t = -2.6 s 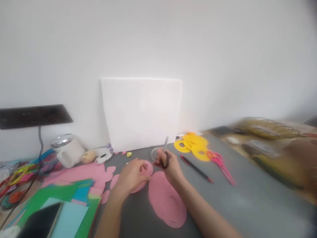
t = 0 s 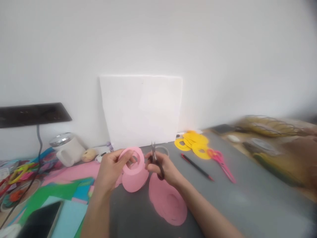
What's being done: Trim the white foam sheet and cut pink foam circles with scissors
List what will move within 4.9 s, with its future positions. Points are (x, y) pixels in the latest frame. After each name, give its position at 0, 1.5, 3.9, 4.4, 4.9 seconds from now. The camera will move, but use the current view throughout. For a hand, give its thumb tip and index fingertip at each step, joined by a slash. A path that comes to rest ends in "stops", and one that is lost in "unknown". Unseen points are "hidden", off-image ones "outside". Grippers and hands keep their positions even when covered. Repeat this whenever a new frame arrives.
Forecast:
black-handled scissors: (155, 161) (162, 156) hidden hidden (217, 141)
pink foam spiral: (133, 161) (135, 165) (166, 192) stops
pink foam circle: (135, 181) (135, 181) (135, 181) (134, 183) (128, 164)
left hand: (133, 151)/(133, 162) (138, 153)/(138, 167) (140, 193)/(140, 178) (135, 181)/(131, 182) (135, 159)/(132, 165)
right hand: (147, 167)/(147, 160) (154, 154)/(156, 158) unknown

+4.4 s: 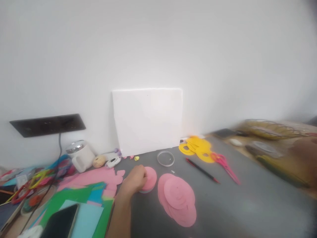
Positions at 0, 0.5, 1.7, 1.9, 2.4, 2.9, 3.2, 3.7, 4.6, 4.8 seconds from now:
black-handled scissors: hidden (217, 141) (158, 166) (158, 166) (159, 164) (160, 162) stops
pink foam circle: (148, 178) (142, 163) (146, 145) (146, 145) (146, 144) (149, 144) (150, 144) (151, 143) stops
left hand: (144, 183)/(142, 183) (144, 163)/(141, 168) (149, 155)/(148, 164) (149, 155)/(147, 164) (150, 153)/(149, 165) (152, 154)/(150, 166) (152, 155)/(150, 167) (152, 154)/(151, 165) (152, 156)/(149, 168) (152, 155)/(149, 167)

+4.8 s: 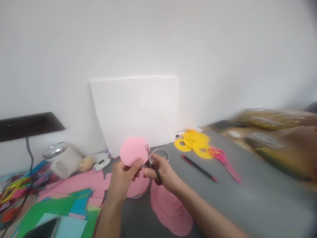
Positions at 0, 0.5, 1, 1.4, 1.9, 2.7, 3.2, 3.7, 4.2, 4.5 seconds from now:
left hand: (142, 159)/(139, 173) (139, 159)/(137, 171) (141, 159)/(137, 172) (139, 159)/(136, 171) (141, 161)/(136, 173) (137, 159)/(133, 169) (137, 153)/(136, 159) (142, 160)/(137, 167) (140, 160)/(135, 166) (139, 159)/(134, 165)

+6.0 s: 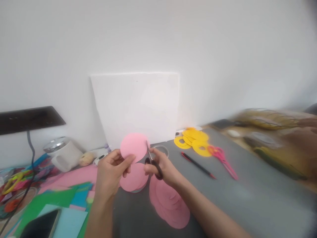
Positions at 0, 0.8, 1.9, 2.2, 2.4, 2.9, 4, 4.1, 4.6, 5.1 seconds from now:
left hand: (135, 154)/(131, 155) (135, 156)/(131, 159) (137, 151)/(132, 151) (138, 156)/(132, 160) (138, 156)/(132, 159) (136, 154)/(129, 148) (137, 155)/(129, 150) (137, 155)/(129, 149) (136, 154)/(128, 148) (135, 152)/(129, 150)
right hand: (142, 170)/(146, 155) (142, 172)/(146, 155) (137, 170)/(142, 160) (138, 176)/(142, 158) (139, 176)/(143, 157) (139, 172)/(144, 158) (141, 175)/(143, 157) (140, 175)/(144, 157) (141, 172)/(144, 157) (138, 171)/(142, 160)

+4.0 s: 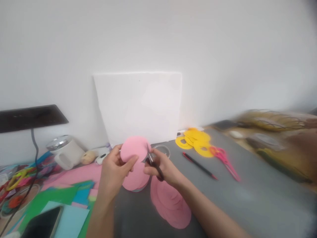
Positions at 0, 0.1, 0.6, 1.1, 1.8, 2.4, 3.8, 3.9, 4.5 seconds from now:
left hand: (139, 155)/(131, 149) (139, 155)/(131, 148) (138, 153)/(130, 147) (137, 151)/(131, 150) (142, 157)/(137, 169) (143, 156)/(139, 167) (141, 154)/(138, 167) stops

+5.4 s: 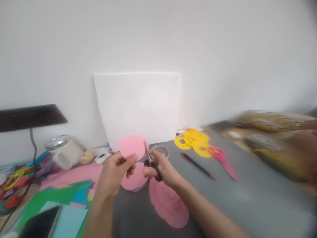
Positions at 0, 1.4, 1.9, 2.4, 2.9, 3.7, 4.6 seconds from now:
left hand: (138, 155)/(134, 165) (135, 155)/(131, 163) (144, 155)/(142, 167) (142, 159)/(137, 171) (141, 158)/(135, 171) (140, 157)/(133, 168) (138, 155)/(132, 167)
right hand: (141, 172)/(146, 158) (142, 172)/(146, 158) (137, 176)/(142, 160) (140, 180)/(143, 157) (140, 178)/(143, 157) (139, 178)/(142, 156) (140, 174)/(144, 157)

